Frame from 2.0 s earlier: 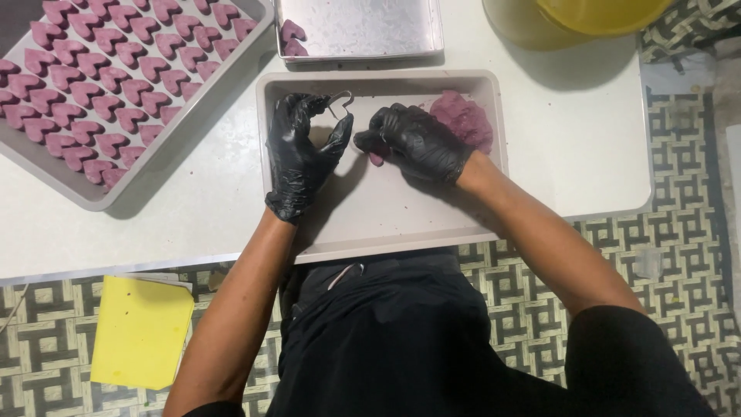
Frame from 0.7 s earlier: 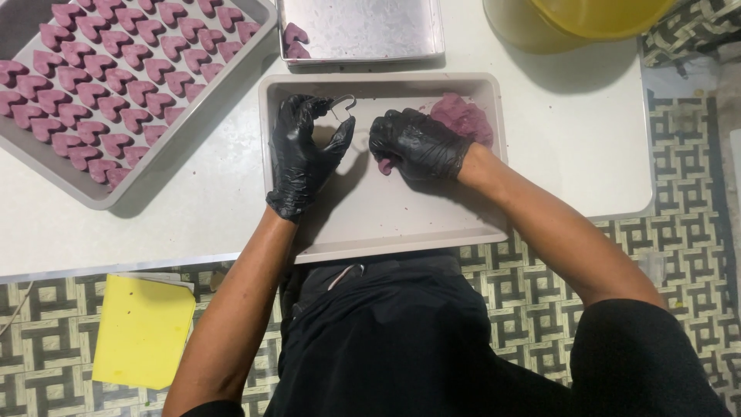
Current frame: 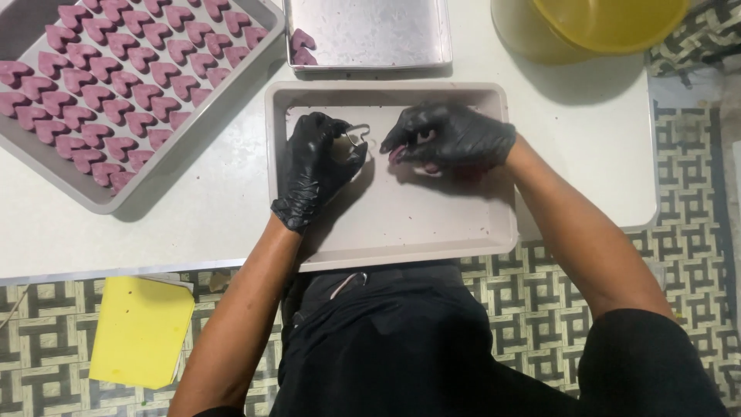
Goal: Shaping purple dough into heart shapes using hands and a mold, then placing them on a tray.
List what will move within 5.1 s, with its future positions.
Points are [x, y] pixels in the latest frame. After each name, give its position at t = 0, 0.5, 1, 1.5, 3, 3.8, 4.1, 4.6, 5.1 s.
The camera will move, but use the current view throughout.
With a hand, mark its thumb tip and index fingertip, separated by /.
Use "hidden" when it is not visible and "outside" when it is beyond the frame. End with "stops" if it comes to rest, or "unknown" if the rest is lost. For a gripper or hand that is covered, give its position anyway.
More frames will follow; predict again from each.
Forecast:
metal heart-shaped cutter: [358, 136] [369, 151] [364, 158] [364, 162] [382, 176] [380, 176] [382, 176] [378, 177] [376, 182]
purple dough heart: [397, 154] [321, 12] [290, 21] [288, 18] [301, 26] stops
purple dough heart: hidden hidden hidden hidden [391, 167] [383, 174] [384, 175] [385, 171] [376, 179]
left hand: [363, 143]/[344, 131] [355, 155]/[350, 156] [357, 162]/[338, 165] [356, 169]/[342, 166] [388, 190]/[374, 160] [383, 190]/[374, 176] [380, 188]/[375, 174] [378, 205]/[364, 179] [385, 241]/[384, 195]
right hand: [398, 168]/[386, 160] [321, 19]/[322, 11] [296, 19]/[295, 11] [291, 15]/[281, 8] [384, 170]/[373, 152] [384, 178]/[376, 170] [387, 174]/[378, 171] [386, 172]/[377, 164] [374, 195]/[358, 185]

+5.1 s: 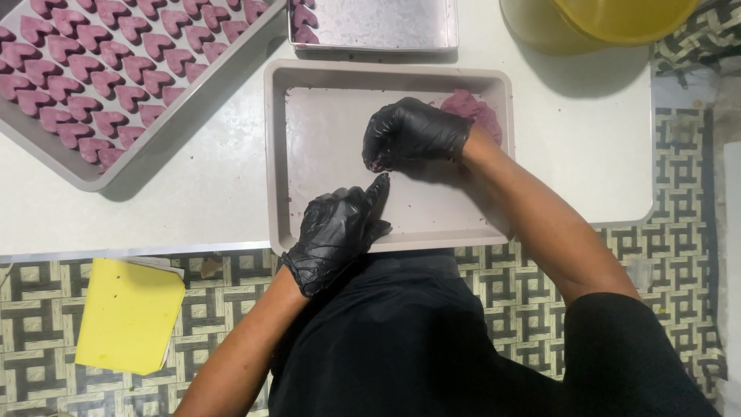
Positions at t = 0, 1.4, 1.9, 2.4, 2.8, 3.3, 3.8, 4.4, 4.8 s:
left hand: [384, 227]/[384, 180] [397, 214]/[379, 170] [391, 212]/[378, 161] [403, 223]/[381, 170] [404, 219]/[376, 184] [403, 224]/[370, 178] [397, 226]/[370, 174] [408, 204]/[370, 160] [409, 205]/[381, 160]
right hand: [375, 178]/[359, 167] [394, 166]/[388, 154] [374, 177]/[371, 161] [380, 159]/[378, 151] [384, 174]/[380, 155] [373, 168]/[372, 161] [375, 151]/[371, 149] [388, 159]/[385, 149] [391, 173]/[392, 171]

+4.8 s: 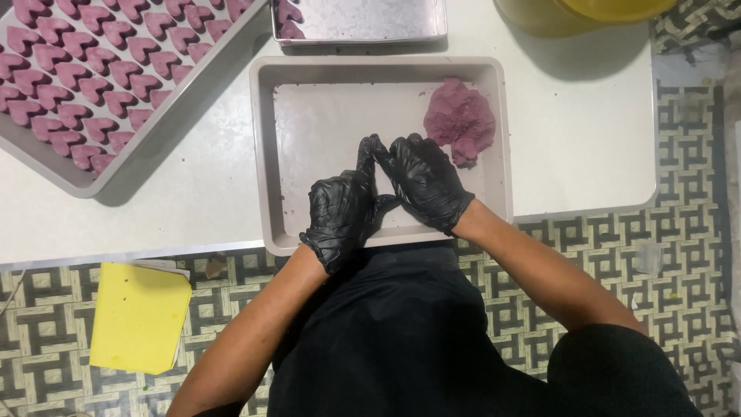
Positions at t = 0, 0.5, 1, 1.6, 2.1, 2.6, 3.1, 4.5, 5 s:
left hand: [399, 199]/[370, 154] [385, 208]/[361, 153] [385, 211]/[357, 162] [384, 216]/[360, 168] [386, 215]/[358, 184] [386, 210]/[369, 153] [379, 212]/[359, 164] [386, 212]/[361, 147] [375, 193]/[349, 122]
right hand: [380, 167]/[381, 164] [399, 182]/[383, 163] [389, 166]/[393, 152] [376, 183]/[362, 156] [368, 187]/[357, 162] [379, 170]/[367, 125] [374, 183]/[367, 151] [391, 170]/[382, 133] [385, 186]/[377, 159]

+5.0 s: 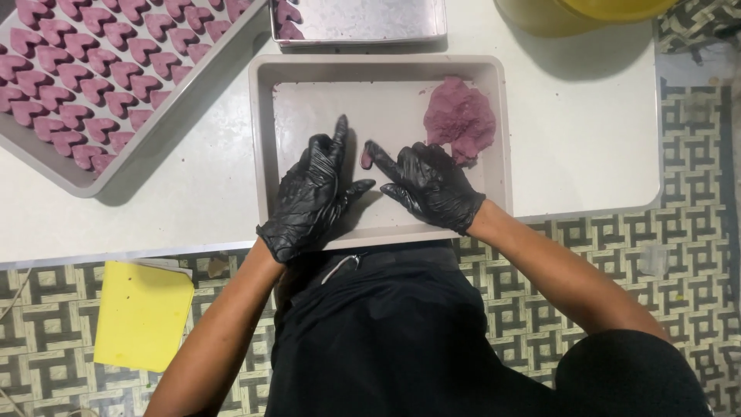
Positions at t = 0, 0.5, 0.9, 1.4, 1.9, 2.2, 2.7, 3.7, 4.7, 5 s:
left hand: [375, 193]/[349, 123] [357, 196]/[341, 132] [361, 188]/[342, 129] [365, 185]/[348, 126] [365, 182]/[352, 124] [366, 179]/[356, 126] [365, 181]/[364, 131] [365, 169]/[370, 156] [374, 168]/[372, 154] [374, 164]/[373, 154]
right hand: [384, 186]/[376, 159] [383, 184]/[368, 159] [376, 185]/[361, 153] [376, 191]/[359, 161] [377, 197]/[361, 157] [374, 198]/[360, 162] [383, 189]/[378, 153] [445, 137]/[430, 116] [384, 159]/[385, 154] [384, 160]/[384, 155]

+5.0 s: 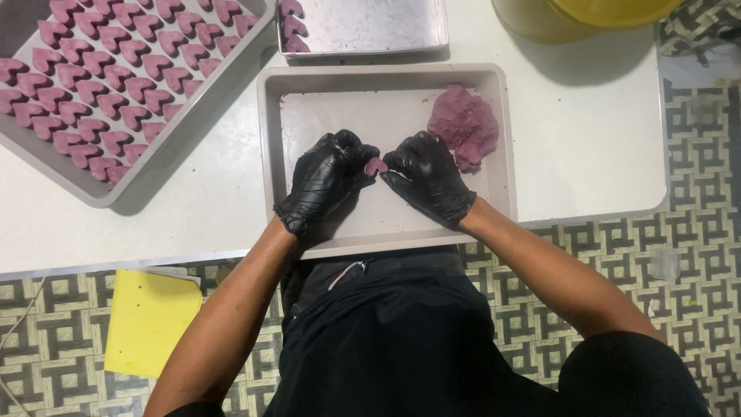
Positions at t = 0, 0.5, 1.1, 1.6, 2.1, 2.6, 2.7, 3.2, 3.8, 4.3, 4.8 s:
metal heart-shaped cutter: [375, 167] [376, 165] [374, 161] [340, 112] [344, 117] [344, 117] [344, 117] [342, 117] [343, 116] [347, 128] [352, 137]
purple dough heart: [375, 167] [376, 165] [378, 165] [375, 165] [373, 166] [374, 167] [374, 168] [375, 174] [373, 168] outside outside
left hand: [377, 172]/[376, 162] [377, 172]/[375, 161] [379, 166]/[377, 153] [346, 125]/[335, 110] [349, 117]/[337, 100] [352, 114]/[337, 101] [353, 113]/[338, 102] [351, 114]/[336, 102] [349, 116]/[336, 101] [349, 135]/[337, 114] [345, 138]/[345, 127]
right hand: [387, 168]/[387, 163] [387, 168]/[387, 163] [389, 165]/[387, 156] [384, 179]/[370, 136] [374, 178]/[384, 167] [375, 173]/[381, 163] [376, 174]/[382, 164] [377, 181]/[381, 171] [367, 176]/[358, 152] outside outside

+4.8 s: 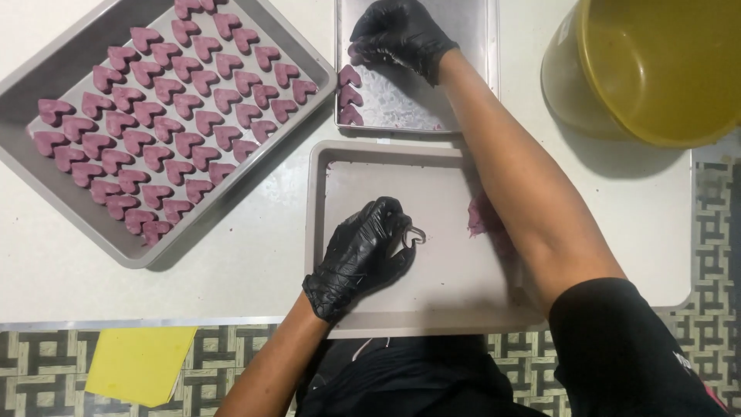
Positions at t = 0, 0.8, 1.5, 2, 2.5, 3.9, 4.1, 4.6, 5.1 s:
metal heart-shaped cutter: [412, 236] [412, 236] [427, 263] [427, 257] [427, 249] stops
purple dough heart: [358, 53] [349, 54] [369, 81] [369, 81] hidden hidden hidden hidden hidden
small purple dough piece: hidden hidden hidden hidden hidden hidden [459, 263] [447, 254] [434, 253]
left hand: [404, 235]/[407, 226] [406, 239]/[405, 225] [414, 278]/[423, 248] [415, 270]/[420, 252] [414, 267]/[418, 247] [416, 267]/[423, 238] [411, 263]/[420, 243] stops
right hand: [350, 53]/[358, 44] [346, 47]/[342, 36] [483, 232]/[482, 226] [504, 235]/[503, 226] [497, 263]/[491, 252] [452, 264]/[450, 260] [456, 255]/[447, 246] [437, 265]/[436, 244] [433, 257]/[429, 248]

